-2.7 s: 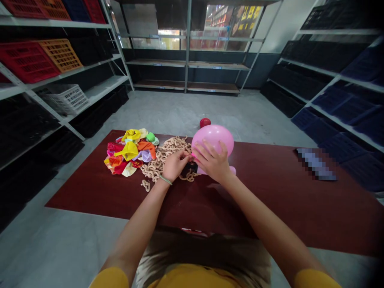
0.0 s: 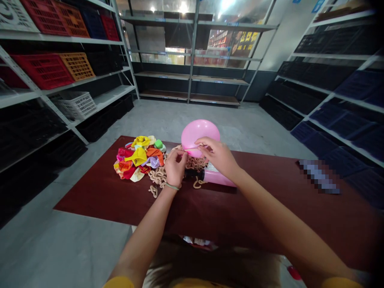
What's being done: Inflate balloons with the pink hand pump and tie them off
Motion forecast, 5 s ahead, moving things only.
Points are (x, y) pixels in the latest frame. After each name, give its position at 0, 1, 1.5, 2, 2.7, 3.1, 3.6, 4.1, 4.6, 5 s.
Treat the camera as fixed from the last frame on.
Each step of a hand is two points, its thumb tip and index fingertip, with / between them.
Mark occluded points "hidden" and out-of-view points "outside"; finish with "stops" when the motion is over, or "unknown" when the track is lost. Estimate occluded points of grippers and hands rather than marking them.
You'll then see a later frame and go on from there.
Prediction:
pink balloon: (200, 136) (196, 132) (208, 143) (204, 143) (207, 145) (210, 147) (210, 147) (207, 144) stops
short tan cord: (192, 149) (190, 157) (197, 162) (207, 164) (209, 164) (207, 169) (206, 175) (198, 168) (198, 169) (202, 174)
left hand: (186, 153)/(186, 155) (190, 156)/(189, 158) (192, 158)/(191, 160) (198, 167)/(204, 161) (206, 167)/(206, 170) (210, 175)/(207, 178) (208, 171)/(205, 177) (201, 161)/(201, 169) (203, 163)/(200, 165) (207, 170)/(205, 171)
right hand: (200, 147)/(194, 145) (191, 162)/(191, 161) (203, 168)/(202, 170) (216, 164)/(215, 167) (219, 160)/(217, 163) (213, 165)/(220, 175) (214, 163)/(210, 164) (216, 161)/(214, 160) (212, 162)/(209, 161) (208, 165)/(206, 166)

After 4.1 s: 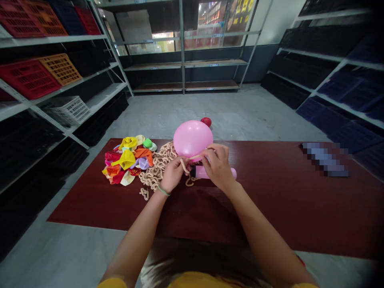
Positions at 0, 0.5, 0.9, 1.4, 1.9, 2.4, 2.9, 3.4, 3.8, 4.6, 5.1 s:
left hand: (188, 158)/(189, 167) (190, 161)/(189, 162) (195, 167)/(194, 168) (189, 163)/(185, 162) (189, 163)/(184, 162) (190, 166)/(188, 163) (188, 163)/(190, 161) (181, 157)/(183, 159) (185, 158)/(186, 161) (187, 159)/(188, 162) (183, 156)/(183, 159)
right hand: (204, 157)/(201, 156) (200, 159)/(196, 158) (196, 162)/(194, 162) (192, 166)/(191, 167) (194, 162)/(190, 161) (194, 164)/(190, 163) (196, 161)/(195, 164) (200, 160)/(198, 161) (197, 163)/(197, 162) (196, 159)/(198, 167) (198, 158)/(202, 165)

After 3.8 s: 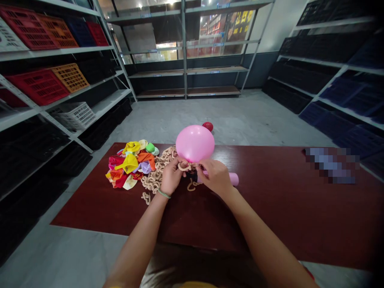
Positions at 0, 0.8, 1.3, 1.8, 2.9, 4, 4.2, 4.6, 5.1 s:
pink balloon: (195, 143) (195, 143) (198, 144) (188, 133) (193, 128) hidden hidden hidden hidden
pink hand pump: (232, 179) (232, 179) (232, 179) (232, 179) (232, 179) (232, 179) (232, 179) (207, 183) (215, 172)
orange balloon: (146, 158) (146, 158) (146, 158) (146, 158) (146, 158) (144, 160) (151, 157) (174, 154) (170, 154)
left hand: (187, 163)/(188, 166) (189, 163)/(190, 167) (185, 160)/(186, 164) (191, 160)/(190, 159) (151, 169)/(152, 162) (146, 163)/(147, 160) (149, 157)/(150, 150) (170, 150)/(174, 151) (165, 154)/(168, 149)
right hand: (198, 167)/(199, 167) (198, 164)/(199, 171) (200, 163)/(204, 170) (207, 161)/(203, 156) (191, 173)/(185, 170) (178, 184)/(170, 179) (192, 176)/(186, 166) (207, 185)/(205, 170) (216, 177)/(217, 161)

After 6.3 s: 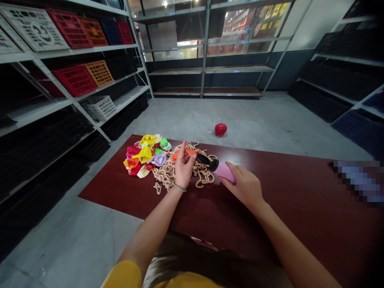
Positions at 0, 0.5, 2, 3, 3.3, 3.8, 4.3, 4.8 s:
pink hand pump: (223, 170) (222, 171) (250, 186) (255, 180) (250, 193) (241, 180) (242, 175) (252, 181)
orange balloon: (182, 154) (186, 150) (149, 128) (169, 120) (156, 126) (175, 120) (165, 123) (128, 130)
left hand: (195, 154)/(182, 141) (193, 156)/(192, 154) (170, 137)/(174, 143) (194, 139)/(197, 146) (178, 136)/(181, 144) (197, 142)/(200, 148) (192, 137)/(196, 143) (161, 128)/(164, 134)
right hand: (222, 176)/(227, 163) (219, 176)/(223, 162) (218, 178)/(221, 168) (218, 174)/(223, 164) (217, 177)/(220, 167) (218, 175)/(223, 165) stops

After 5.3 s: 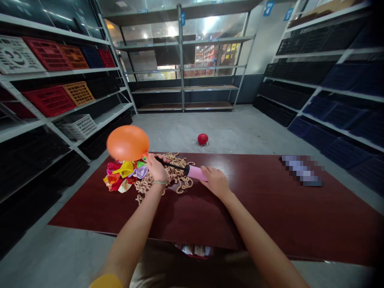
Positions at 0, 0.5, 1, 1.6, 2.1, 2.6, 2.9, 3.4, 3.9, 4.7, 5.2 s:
orange balloon: (128, 143) (154, 149) (127, 152) (97, 140) (112, 127) (155, 133) (104, 131) (160, 124) (126, 156) (143, 136) (106, 147)
left hand: (151, 153)/(155, 157) (178, 159)/(182, 162) (161, 152)/(165, 155) (144, 148)/(149, 152) (151, 145)/(154, 150) (177, 152)/(180, 157) (142, 142)/(147, 146) (171, 150)/(175, 155) (168, 149)/(172, 154) (174, 155)/(177, 159) (151, 147)/(154, 150)

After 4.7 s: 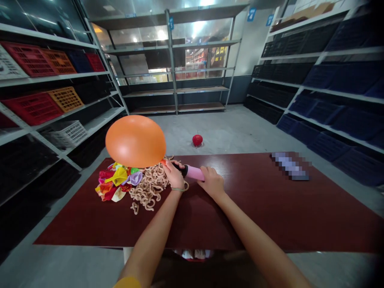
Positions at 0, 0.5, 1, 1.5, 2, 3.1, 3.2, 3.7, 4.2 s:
orange balloon: (136, 142) (96, 156) (110, 154) (142, 138) (107, 146) (128, 123) (107, 126) (119, 168) (119, 127)
left hand: (168, 159)/(172, 162) (144, 152)/(148, 155) (143, 147)/(146, 152) (168, 155)/(171, 160) (162, 146)/(166, 151) (156, 147)/(159, 153) (147, 143)/(150, 148) (165, 149)/(169, 157) (171, 147)/(174, 156)

